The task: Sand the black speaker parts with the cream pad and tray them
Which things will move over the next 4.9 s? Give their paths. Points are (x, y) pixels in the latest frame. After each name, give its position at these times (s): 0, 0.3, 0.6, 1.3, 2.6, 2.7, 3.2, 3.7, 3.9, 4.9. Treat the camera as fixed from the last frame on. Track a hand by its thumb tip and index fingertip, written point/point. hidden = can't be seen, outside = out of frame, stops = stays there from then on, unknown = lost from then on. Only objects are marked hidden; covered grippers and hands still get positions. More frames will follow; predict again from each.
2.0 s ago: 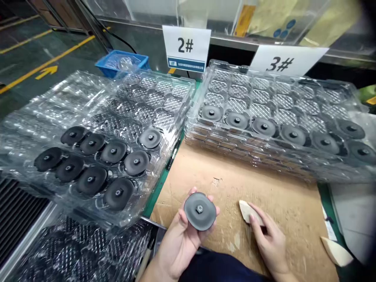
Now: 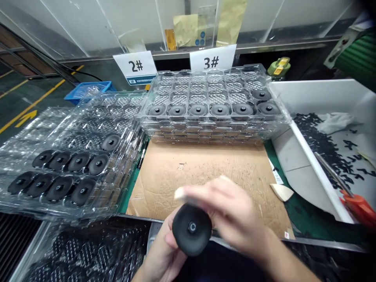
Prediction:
black speaker part: (192, 229) (189, 227) (192, 226) (195, 226) (194, 226) (194, 226) (194, 225) (200, 221) (193, 219) (189, 212)
cream sanding pad: (187, 193) (209, 206) (214, 212) (216, 212) (215, 213) (215, 213) (214, 213) (203, 210) (199, 206) (182, 204)
left hand: (174, 236)/(193, 204) (169, 230)/(191, 201) (173, 226)/(192, 200) (178, 224)/(197, 200) (177, 223)/(195, 201) (177, 223)/(195, 201) (181, 222)/(195, 203) (191, 222)/(197, 198) (186, 219)/(191, 197) (180, 210)/(188, 191)
right hand: (203, 209)/(186, 199) (216, 205)/(207, 196) (213, 215)/(203, 206) (214, 214)/(204, 206) (210, 217)/(201, 208) (211, 216)/(202, 207) (210, 217)/(201, 210) (225, 220)/(200, 215) (214, 212)/(195, 212) (210, 217)/(198, 196)

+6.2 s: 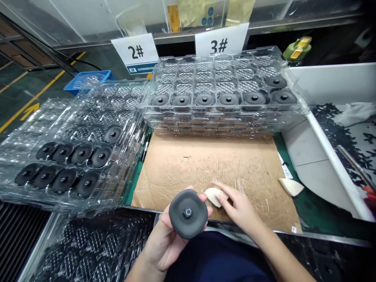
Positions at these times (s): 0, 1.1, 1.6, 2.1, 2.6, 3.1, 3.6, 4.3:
black speaker part: (188, 213) (192, 199) (188, 189) (199, 217) (199, 210) (190, 200) (190, 220) (184, 263)
cream sanding pad: (215, 197) (240, 187) (177, 204) (199, 188) (217, 174) (218, 173) stops
left hand: (169, 214)/(190, 191) (178, 207)/(183, 182) (182, 205)/(185, 182) (196, 207)/(207, 204) (178, 209)/(197, 188) (192, 211)/(166, 176) (199, 232)/(161, 198) outside
right hand: (220, 195)/(212, 185) (239, 194)/(234, 175) (199, 218)/(181, 203) (206, 206)/(186, 203) (222, 174)/(216, 167) (222, 179)/(220, 165) (217, 221)/(207, 206) (208, 258)/(209, 249)

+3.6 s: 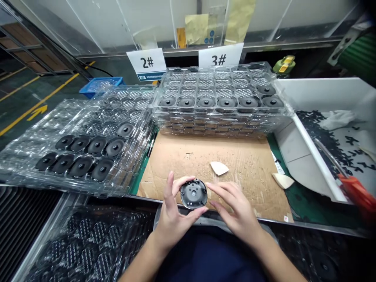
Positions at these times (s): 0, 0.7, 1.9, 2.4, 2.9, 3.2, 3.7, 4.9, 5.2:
black speaker part: (193, 193) (174, 259) hidden hidden hidden hidden hidden (124, 219) (124, 219)
black speaker part: hidden hidden outside (286, 132) (216, 193) (188, 167) (190, 161) (205, 183) (202, 181)
cream sanding pad: (219, 168) (219, 168) (219, 168) (219, 168) (219, 168) (217, 166) (212, 169) (207, 158) (212, 187)
left hand: (200, 208)/(171, 172) (169, 249)/(176, 253) unknown
right hand: (215, 200)/(207, 186) (208, 232)/(208, 229) (304, 99)/(306, 84) (279, 149)/(268, 121) (221, 196)/(206, 188) (218, 170)/(217, 159) (210, 170)/(204, 164) (216, 158)/(204, 156) (220, 182)/(211, 179)

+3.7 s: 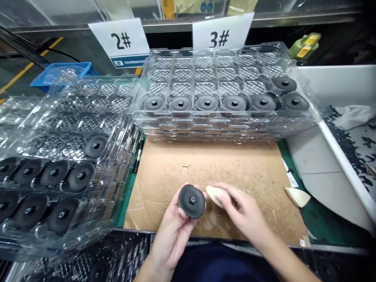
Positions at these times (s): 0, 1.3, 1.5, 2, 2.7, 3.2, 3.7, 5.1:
black speaker part: (192, 201) (222, 264) (216, 261) (231, 281) outside (217, 252) (208, 254) (215, 254)
cream sanding pad: (217, 195) (216, 198) (217, 214) (222, 251) (216, 206) (209, 269) (214, 227) (197, 257)
left hand: (184, 208)/(187, 186) (220, 258)/(226, 228) (211, 259)/(219, 228) (211, 245)/(235, 258) (215, 264)/(234, 243) (211, 251)/(204, 214) (194, 248)/(195, 210) (194, 257)/(192, 211)
right hand: (217, 201)/(208, 192) (234, 209)/(215, 206) (228, 212)/(216, 208) outside (227, 205)/(213, 204) outside/(208, 276) (238, 253)/(214, 243) outside/(206, 268)

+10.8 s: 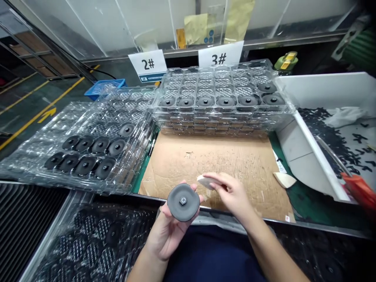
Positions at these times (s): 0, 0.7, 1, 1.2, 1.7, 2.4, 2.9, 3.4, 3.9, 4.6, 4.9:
black speaker part: (183, 202) (177, 241) (180, 231) (179, 210) (177, 165) (180, 138) (172, 142) (175, 148) (178, 154) (198, 158) (204, 160)
cream sanding pad: (207, 181) (209, 201) (179, 213) (179, 193) (175, 149) (201, 126) (168, 141) (177, 125) (196, 156) (201, 156) (201, 156)
left hand: (165, 204)/(181, 184) (161, 244)/(180, 217) (176, 221)/(183, 213) (169, 207)/(187, 197) (173, 158)/(183, 153) (173, 139)/(179, 134) (172, 142)/(175, 133) unknown
right hand: (214, 181)/(205, 175) (215, 204)/(197, 200) (183, 221)/(172, 225) (187, 196)/(174, 201) (188, 149)/(173, 151) (202, 133)/(196, 121) (182, 141)/(169, 136) (178, 130)/(167, 135) (203, 154)/(199, 148) (210, 161)/(201, 147) (213, 159)/(205, 155)

